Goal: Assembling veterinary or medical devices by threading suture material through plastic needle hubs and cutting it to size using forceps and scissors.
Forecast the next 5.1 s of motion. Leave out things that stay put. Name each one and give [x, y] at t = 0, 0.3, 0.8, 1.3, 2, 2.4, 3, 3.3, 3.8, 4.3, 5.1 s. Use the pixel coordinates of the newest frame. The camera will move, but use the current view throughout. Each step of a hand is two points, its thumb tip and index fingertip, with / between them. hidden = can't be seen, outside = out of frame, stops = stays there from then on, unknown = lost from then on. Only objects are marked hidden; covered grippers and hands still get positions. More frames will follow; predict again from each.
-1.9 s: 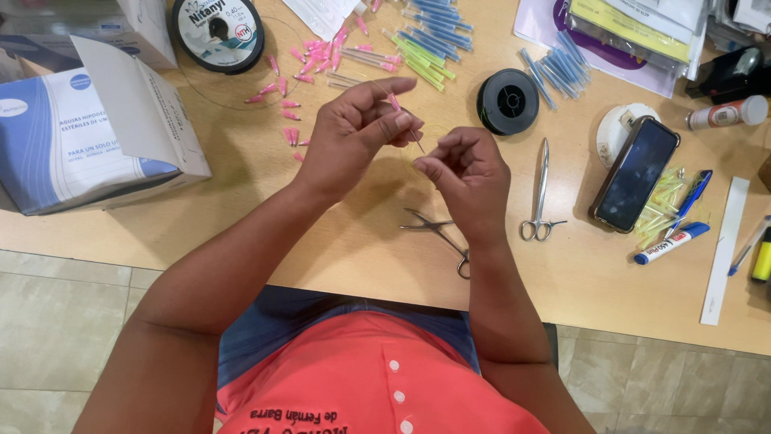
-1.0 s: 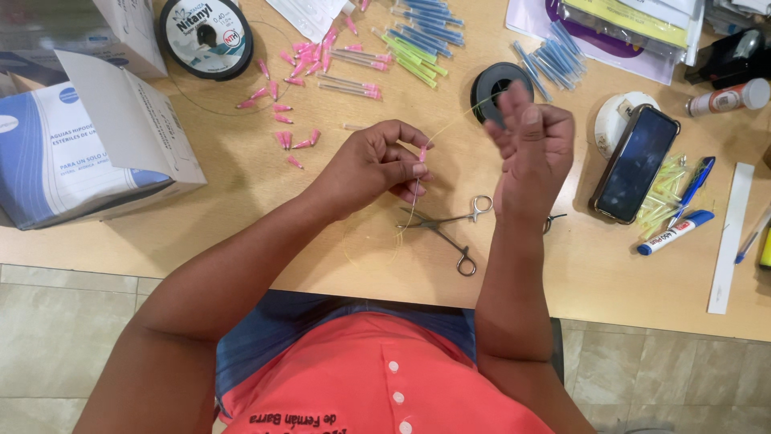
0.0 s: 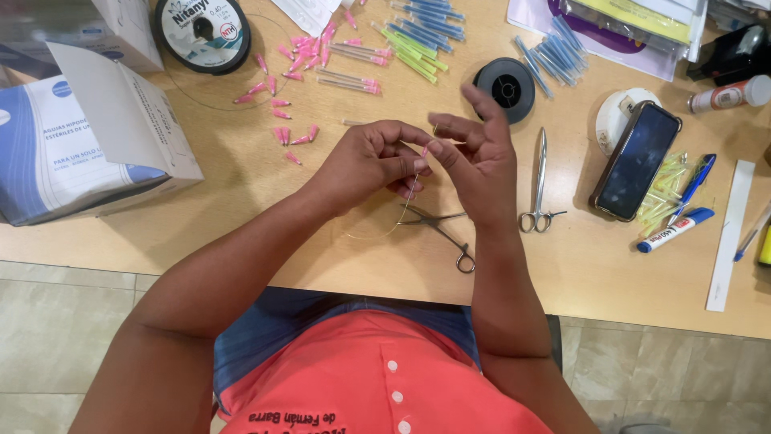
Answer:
yellow suture thread: [392, 229] [367, 245] [378, 226] [450, 127] [438, 181] [446, 135] [445, 135] [407, 218] [429, 159] [445, 112] [449, 117]
right hand: [428, 140]/[469, 87] [449, 131]/[452, 130] [427, 144]/[436, 133] [498, 105]/[504, 109] [474, 122]/[480, 98] [485, 116]/[483, 111] [482, 115]/[480, 110] [435, 141]/[433, 130] [452, 128]/[451, 128] [426, 144]/[433, 138] [451, 127]/[457, 130]

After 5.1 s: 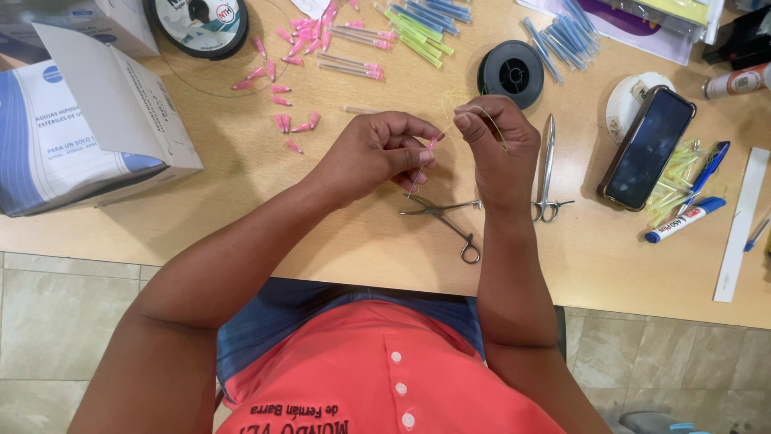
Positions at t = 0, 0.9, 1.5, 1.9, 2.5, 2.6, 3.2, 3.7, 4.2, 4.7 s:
hypodermic needle with pink hub: [425, 158] [389, 84] [433, 123] [442, 125] [449, 139] [454, 149] [444, 180] [418, 147] [418, 140] [408, 127]
yellow suture thread: [455, 102] [450, 95] [436, 76] [464, 83] [492, 86] [499, 87] [501, 94] [474, 104] [471, 118] [470, 123]
curved steel forceps: [447, 217] [447, 217] [447, 217] [447, 217] [447, 217] [447, 217] [447, 217] [444, 234] [435, 228] [435, 210]
left hand: [431, 157]/[439, 138] [375, 75]/[369, 63] [423, 127]/[413, 113] [421, 126]/[420, 110] [438, 152]/[434, 132] [446, 160]/[438, 140] [435, 192]/[431, 171] [388, 154]/[387, 147] [383, 148]/[382, 144] [377, 136]/[374, 136]
right hand: [457, 113]/[464, 116] [507, 111]/[516, 85] [448, 132]/[458, 124] [453, 129]/[462, 127] [464, 136]/[468, 133] [472, 148]/[473, 146] [461, 182]/[459, 171] [469, 247]/[468, 212] [472, 249]/[464, 224] [413, 280]/[418, 246]

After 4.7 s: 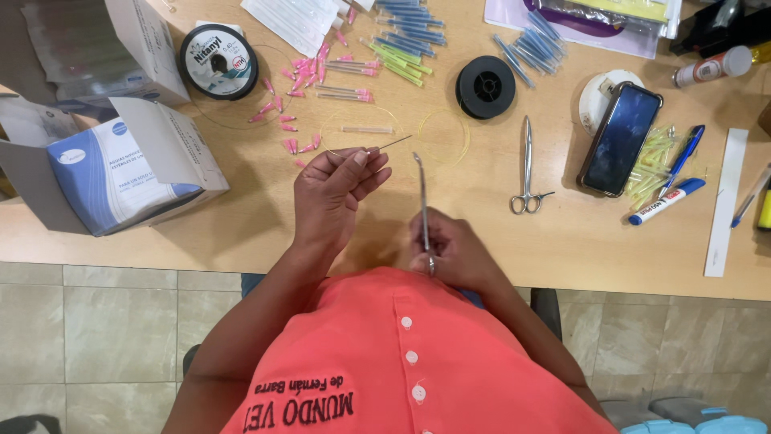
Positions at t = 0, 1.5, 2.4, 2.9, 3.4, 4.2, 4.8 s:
hypodermic needle with pink hub: [390, 145] [397, 159] [405, 162] [376, 131] [394, 145] [344, 138] [384, 172]
yellow suture thread: [441, 137] [443, 139] [443, 139] [445, 135] [442, 136] [404, 160] [378, 128]
curved steel forceps: [424, 211] [393, 196] [399, 199] [403, 215] [398, 212] [389, 211] [389, 211]
left hand: [365, 155]/[363, 154] [370, 165]/[377, 169] [381, 167]/[385, 171] [359, 146]/[366, 147] [370, 161]/[377, 162] [339, 134]/[340, 139] [379, 164]/[380, 166]
right hand: [406, 272]/[412, 242] [386, 238]/[390, 238] [387, 243]/[390, 235] [414, 255]/[413, 208] [406, 211]/[403, 196] [413, 179]/[415, 176] [395, 178]/[399, 178]

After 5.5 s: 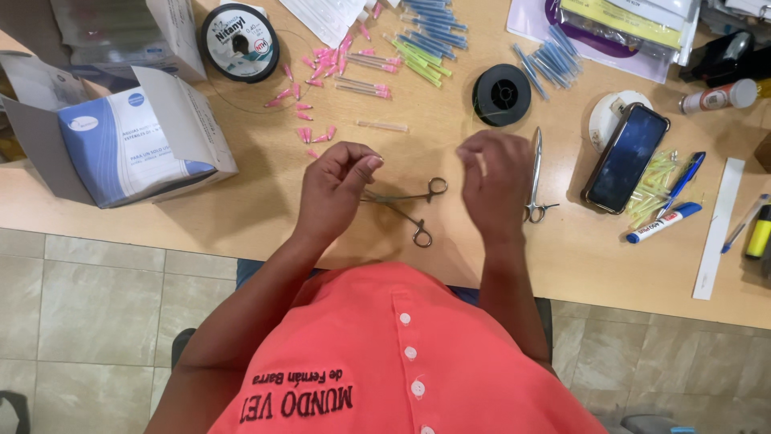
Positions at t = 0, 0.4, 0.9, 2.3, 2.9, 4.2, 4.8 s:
hypodermic needle with pink hub: [381, 160] [393, 174] [393, 174] [400, 177] hidden [407, 196] [406, 195]
yellow suture thread: [428, 142] [403, 168] [407, 157] [437, 123] [428, 133] stops
left hand: [375, 155]/[376, 157] [385, 167]/[388, 168] [384, 170]/[385, 171] [394, 185]/[393, 169] [387, 196]/[388, 201] [407, 205]/[409, 198] [402, 207]/[406, 200]
right hand: [459, 148]/[465, 154] [391, 182]/[400, 182] [399, 178]/[403, 180] [415, 168]/[425, 179] [403, 186]/[404, 174] [416, 181]/[416, 183] [417, 176]/[414, 176]

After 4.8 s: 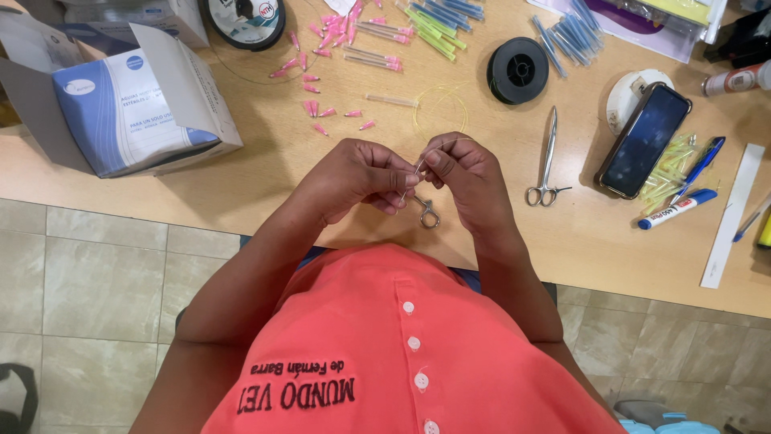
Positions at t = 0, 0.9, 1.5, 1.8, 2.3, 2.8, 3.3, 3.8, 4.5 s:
hypodermic needle with pink hub: [416, 172] [417, 171] [392, 136] [396, 143] [408, 144] [427, 170] [427, 163] [430, 158] [431, 153]
yellow suture thread: [441, 113] [441, 117] [442, 111] [421, 92] [405, 73] [399, 92] [399, 115] stops
curved steel forceps: [419, 204] [419, 204] [424, 190] [427, 193] [461, 195] [426, 183] [428, 182] [434, 178] [437, 169]
left hand: [412, 184]/[416, 178] [414, 186]/[416, 178] [394, 139]/[396, 135] [398, 145]/[400, 136] [405, 158]/[405, 141] [421, 179]/[425, 162] [415, 179]/[427, 167] [414, 177]/[428, 170] [413, 167]/[425, 156]
right hand: [428, 153]/[425, 153] [431, 147]/[429, 153] [433, 220]/[427, 195] [441, 222]/[439, 192] [435, 261]/[447, 223] [463, 248]/[409, 241] [488, 236]/[423, 247] [484, 230]/[431, 254] [458, 226]/[416, 245]

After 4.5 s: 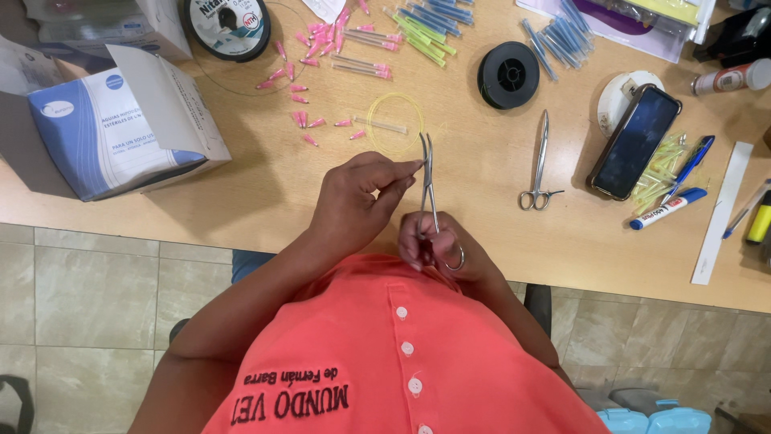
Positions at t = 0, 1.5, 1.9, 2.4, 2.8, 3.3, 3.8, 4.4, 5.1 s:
hypodermic needle with pink hub: [424, 163] [421, 167] [417, 167] [418, 169] [418, 170] [419, 171] [404, 158] [416, 168] [418, 168]
yellow suture thread: [395, 123] [423, 146] [426, 144] [428, 130] [431, 128] [430, 128] [394, 112] [385, 112] [386, 113]
right hand: [453, 239]/[411, 255] [471, 219]/[425, 255] [455, 215]/[424, 254] [459, 219]/[432, 260] [466, 219]/[428, 259] [459, 225]/[435, 264] [467, 217]/[401, 250] [464, 213]/[411, 252] [466, 216]/[423, 260]

